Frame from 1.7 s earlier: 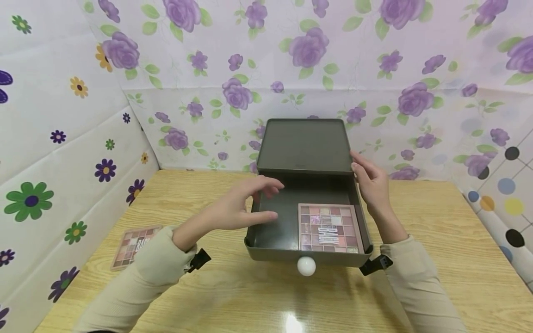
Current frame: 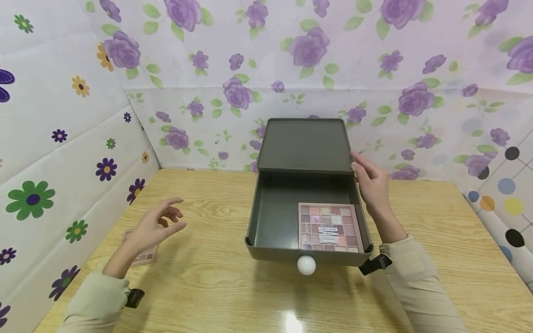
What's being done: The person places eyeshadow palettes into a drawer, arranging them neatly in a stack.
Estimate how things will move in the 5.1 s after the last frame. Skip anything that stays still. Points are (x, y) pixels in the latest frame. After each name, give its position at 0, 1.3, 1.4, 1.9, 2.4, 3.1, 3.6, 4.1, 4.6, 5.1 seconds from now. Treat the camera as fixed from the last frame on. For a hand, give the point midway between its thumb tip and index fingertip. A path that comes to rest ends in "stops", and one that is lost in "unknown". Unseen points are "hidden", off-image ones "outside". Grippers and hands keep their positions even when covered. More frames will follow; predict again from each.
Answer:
pink eyeshadow palette: (142, 250) (142, 250) (142, 250) (139, 245) (141, 244) (147, 234) (151, 224) (163, 215) (176, 206) (194, 199)
left hand: (184, 209) (144, 228) (140, 229) (137, 244) (140, 248) (145, 235) (150, 224) (159, 216) (168, 209) (184, 203)

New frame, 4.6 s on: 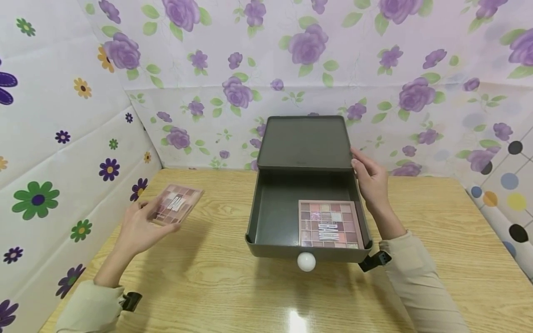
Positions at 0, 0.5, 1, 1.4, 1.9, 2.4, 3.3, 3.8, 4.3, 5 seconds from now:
pink eyeshadow palette: (176, 204) (193, 197) (206, 189) (219, 187) (232, 184) (250, 183) (289, 201) (317, 213) (329, 221) (331, 222)
left hand: (170, 208) (185, 202) (198, 194) (209, 194) (220, 191) (235, 191) (273, 208) (299, 215) (312, 220) (316, 218)

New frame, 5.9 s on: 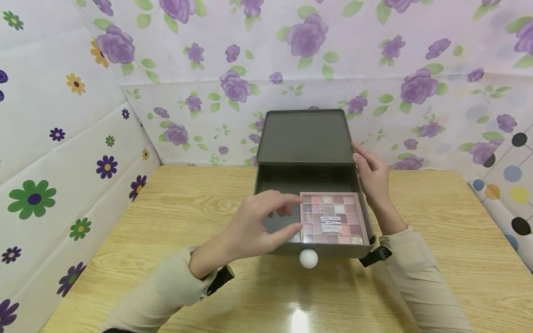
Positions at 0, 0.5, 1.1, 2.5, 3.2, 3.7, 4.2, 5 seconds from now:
dark green drawer with white knob: (309, 213) (309, 213) (309, 213) (306, 199) (309, 189) (308, 184) (307, 180) (306, 175)
left hand: (297, 214) (291, 234) (305, 261) (305, 233) (307, 218) (305, 208) (305, 201) (303, 186)

